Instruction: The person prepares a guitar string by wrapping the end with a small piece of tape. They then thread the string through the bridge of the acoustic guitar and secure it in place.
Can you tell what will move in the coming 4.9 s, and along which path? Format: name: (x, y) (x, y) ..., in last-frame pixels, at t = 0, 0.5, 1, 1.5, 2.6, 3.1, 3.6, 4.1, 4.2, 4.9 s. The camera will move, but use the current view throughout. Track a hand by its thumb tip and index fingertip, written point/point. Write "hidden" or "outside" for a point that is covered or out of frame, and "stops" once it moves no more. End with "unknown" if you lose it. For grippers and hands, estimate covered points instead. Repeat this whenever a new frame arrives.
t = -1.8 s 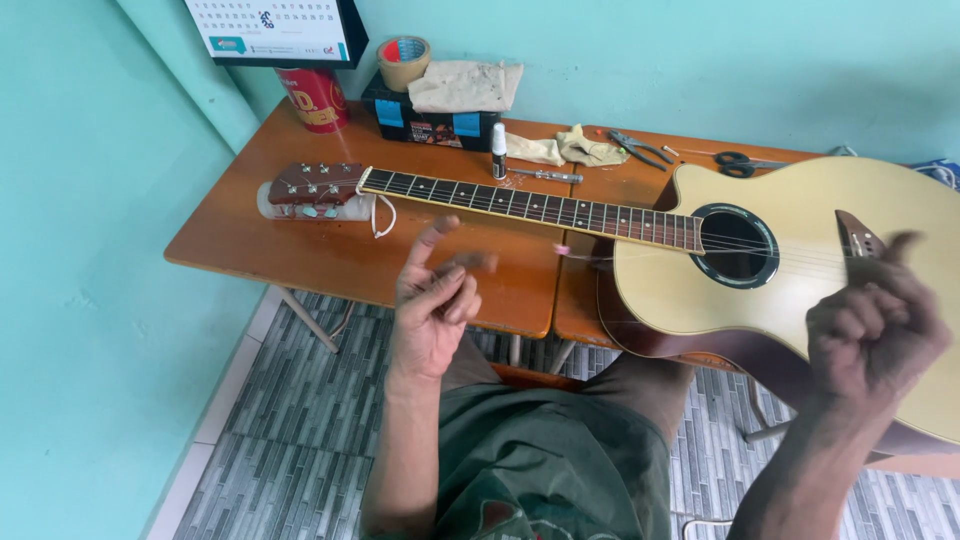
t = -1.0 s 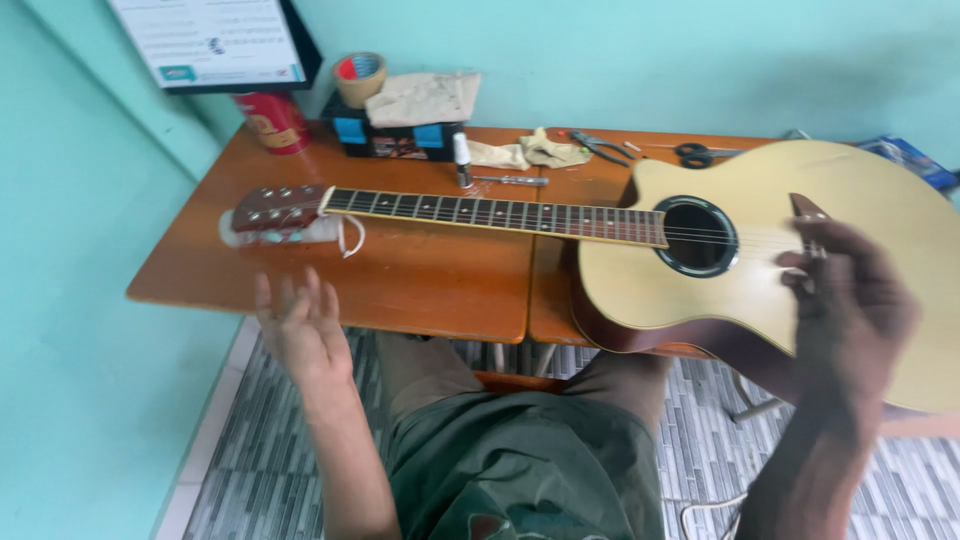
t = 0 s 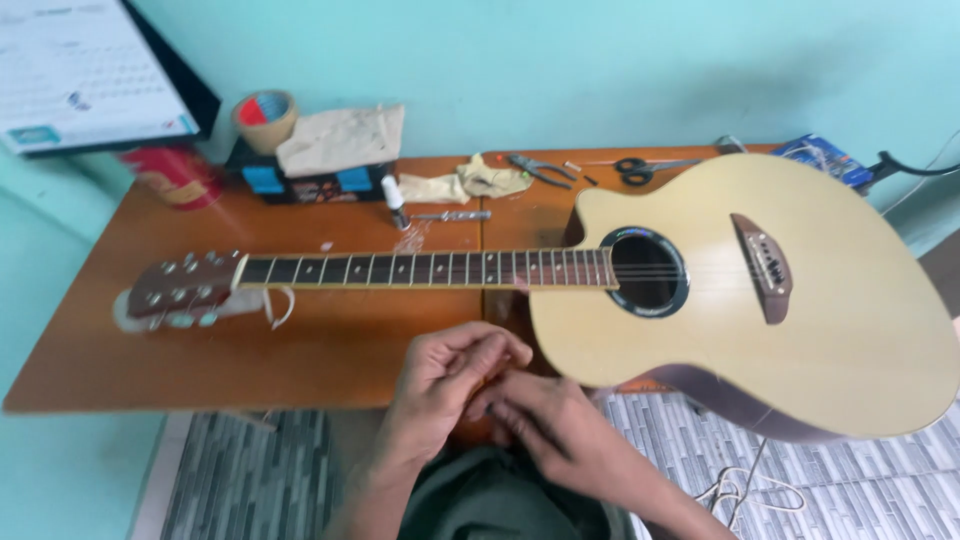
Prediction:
thin metal guitar string: (502, 353) (274, 370) (386, 303) (554, 201) (785, 222) (778, 225) (774, 226) (764, 226) (767, 230) (694, 220)
black bridge pin: (590, 180) (590, 180) (588, 171) hidden (794, 225) (787, 230) (783, 232) (770, 229) (774, 231) (803, 239)
left hand: (500, 341)/(518, 349) (260, 386)/(281, 351) unknown
right hand: (494, 413)/(477, 417) (684, 202)/(664, 195) (596, 182)/(602, 172) (669, 120)/(668, 112) (793, 233)/(781, 221) (790, 243)/(775, 233) (790, 241)/(780, 240) (780, 240)/(774, 243) (775, 240)/(772, 243) (817, 245)/(807, 228)

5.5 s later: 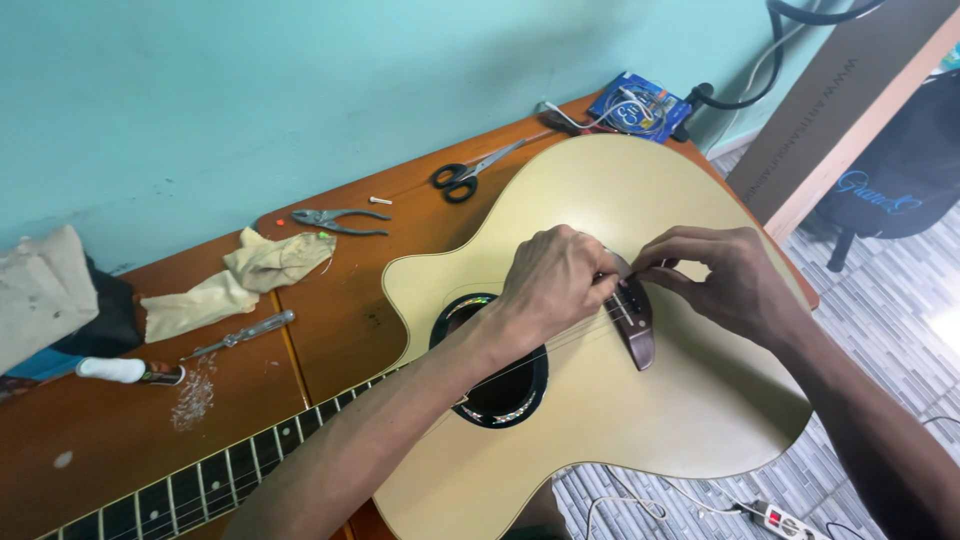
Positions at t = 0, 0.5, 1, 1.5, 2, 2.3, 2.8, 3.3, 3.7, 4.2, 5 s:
left hand: (615, 273)/(619, 277) (616, 274)/(608, 287) (617, 275)/(610, 291) (609, 273)/(611, 286) (609, 273)/(616, 279) (621, 279)/(626, 277) (612, 273)/(616, 283) (619, 256)/(627, 257) (616, 254)/(628, 255) (614, 250)/(629, 255) (624, 256)/(634, 254)
right hand: (639, 278)/(638, 272) (636, 282)/(624, 277) (647, 280)/(638, 268) (641, 281)/(631, 275) (638, 281)/(632, 282) (658, 278)/(667, 278) (658, 272)/(648, 262) (648, 267)/(633, 259) (630, 273)/(625, 267) stops

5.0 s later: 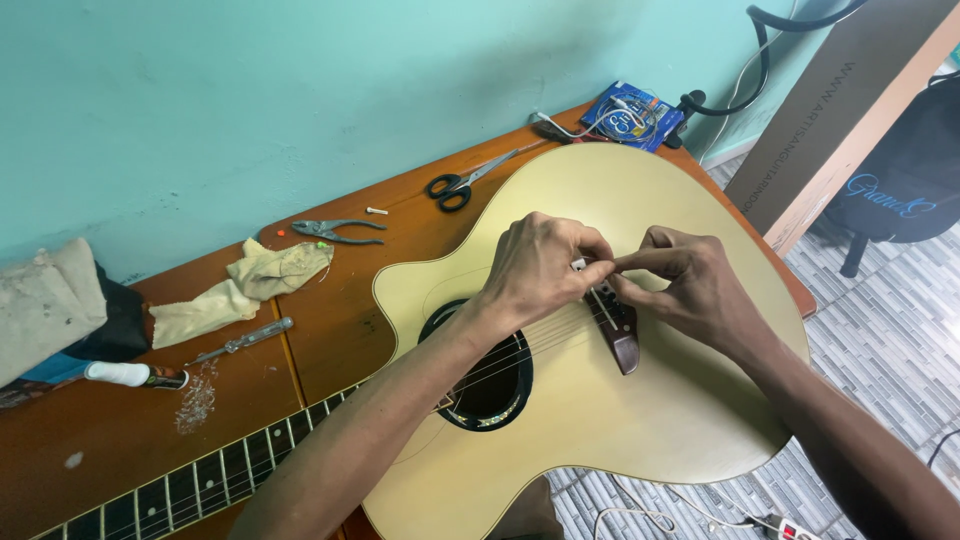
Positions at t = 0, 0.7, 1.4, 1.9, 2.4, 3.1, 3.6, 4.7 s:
thin metal guitar string: (458, 285) (457, 288) (467, 286) (476, 282) (485, 277) (472, 289) stops
left hand: (601, 262)/(611, 260) (602, 259)/(598, 265) (597, 277)/(587, 280) (590, 277)/(596, 284) (589, 278)/(599, 288) (591, 276)/(605, 284) (598, 280)/(613, 282) (591, 285)/(608, 273)
right hand: (614, 283)/(604, 270) (619, 275)/(610, 267) (653, 281)/(629, 258) (669, 269)/(643, 231) (654, 273)/(648, 261) (623, 282)/(617, 265) (625, 284)/(618, 272) (625, 283)/(618, 281)

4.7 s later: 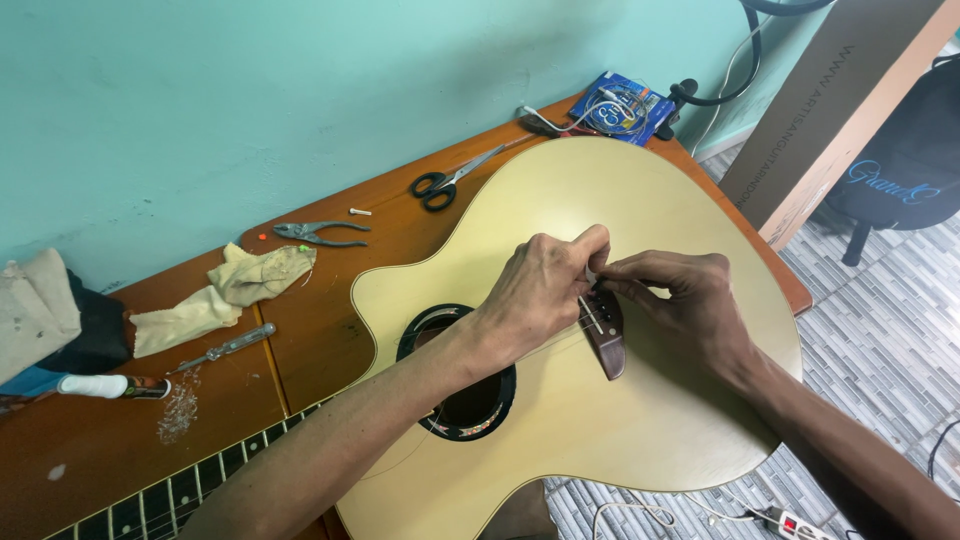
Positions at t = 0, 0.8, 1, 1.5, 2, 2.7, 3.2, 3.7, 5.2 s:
thin metal guitar string: (450, 297) (445, 298) (447, 298) (451, 324) (451, 331) (453, 334) (453, 333) (446, 335) (445, 337)
left hand: (574, 286)/(590, 274) (568, 283)/(593, 260) (570, 285)/(596, 261) (563, 286)/(570, 295) stops
right hand: (608, 284)/(601, 282) (608, 292)/(598, 299) (613, 288)/(597, 298) (598, 282)/(591, 288) (604, 305)/(598, 299) (611, 270)/(604, 267) (602, 282)/(592, 287) (597, 284)/(586, 282) (599, 270)/(591, 274)

